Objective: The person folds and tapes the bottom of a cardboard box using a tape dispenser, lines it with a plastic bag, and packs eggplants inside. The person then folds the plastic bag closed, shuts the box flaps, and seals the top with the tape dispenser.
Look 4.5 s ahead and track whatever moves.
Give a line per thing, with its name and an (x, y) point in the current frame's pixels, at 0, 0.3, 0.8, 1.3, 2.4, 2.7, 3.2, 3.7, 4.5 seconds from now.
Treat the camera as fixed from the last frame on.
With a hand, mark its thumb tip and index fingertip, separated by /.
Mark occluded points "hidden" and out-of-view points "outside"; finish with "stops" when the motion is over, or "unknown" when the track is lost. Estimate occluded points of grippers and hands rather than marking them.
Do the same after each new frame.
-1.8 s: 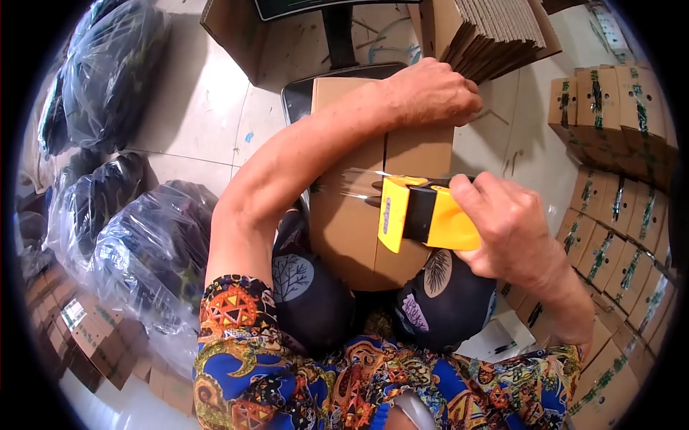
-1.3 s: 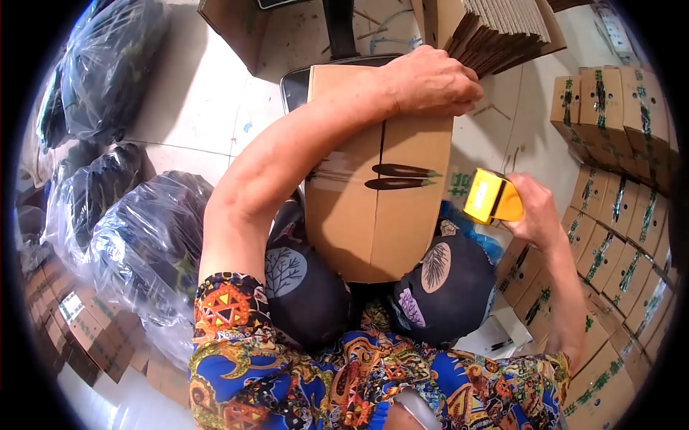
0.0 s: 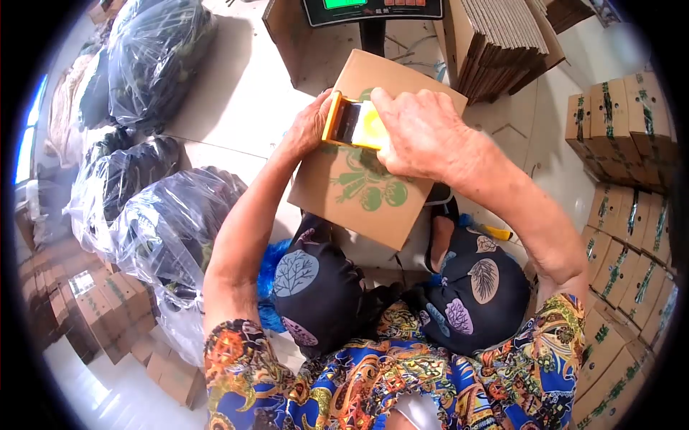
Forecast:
cardboard box with green print: (377, 150) (378, 150) (376, 150) (397, 161) (356, 145) (357, 144) (398, 154) (434, 187) (395, 169)
yellow tape dispenser with tape roll: (357, 123) (442, 162) (452, 177) (437, 159) (479, 204) (457, 190) (505, 197) (509, 168) (525, 196)
left hand: (337, 97)/(340, 91) (337, 93)/(335, 93) (331, 97)/(341, 111) (339, 108)/(345, 122) (334, 72)/(326, 84) (333, 69)/(326, 83) (394, 96)/(381, 62) (348, 140)/(343, 136) (324, 73)/(343, 84)
right hand: (392, 143)/(393, 107) (462, 190)/(473, 156) (456, 194)/(464, 167) (464, 189)/(474, 154) (479, 220)/(492, 201) (467, 205)/(472, 182) (497, 193)/(504, 182) (513, 153)/(501, 149) (545, 187)/(522, 176)

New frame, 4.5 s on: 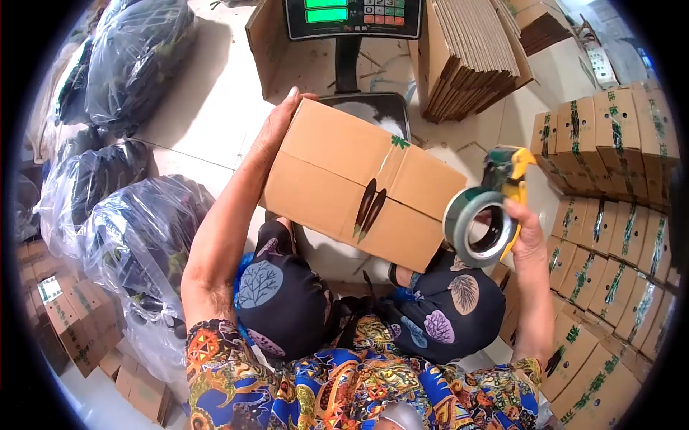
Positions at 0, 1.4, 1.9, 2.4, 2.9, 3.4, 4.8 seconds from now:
cardboard box with green print: (362, 185) (365, 184) (365, 184) (365, 184) (365, 184) (345, 188) (377, 189)
yellow tape dispenser with tape roll: (490, 210) (405, 187) (376, 192) (359, 179) (369, 181) (368, 184) (470, 237)
left hand: (300, 88)/(317, 99) (360, 157)/(366, 171) (213, 129)/(219, 139) (261, 141)/(264, 150) (299, 151)/(297, 151) (315, 110)/(315, 97) (422, 165)/(424, 145)
right hand: (510, 201)/(487, 191) (402, 224)/(421, 174) (396, 225)/(405, 182) (376, 207)/(385, 166) (383, 211)/(386, 170) (384, 211)/(386, 172) (474, 255)/(489, 230)

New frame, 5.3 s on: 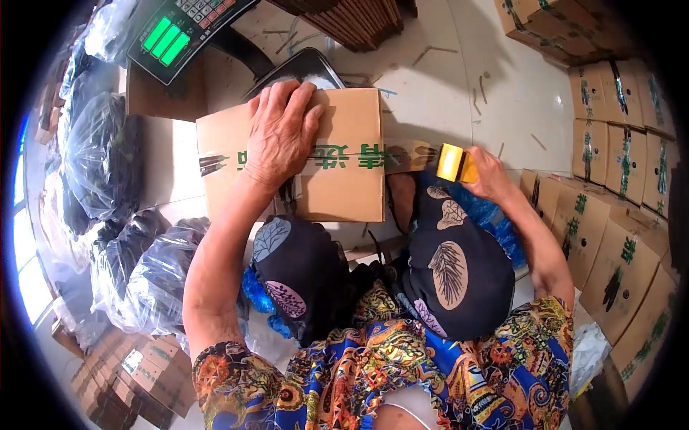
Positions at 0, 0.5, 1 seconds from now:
cardboard box with green print: (293, 157) (298, 154) (310, 152)
yellow tape dispenser with tape roll: (456, 166) (441, 140) (491, 225)
left hand: (315, 110)/(311, 88) (323, 108)/(320, 83) (189, 142)/(186, 128)
right hand: (460, 177)/(468, 152) (397, 146)/(396, 140) (487, 213)/(485, 209)

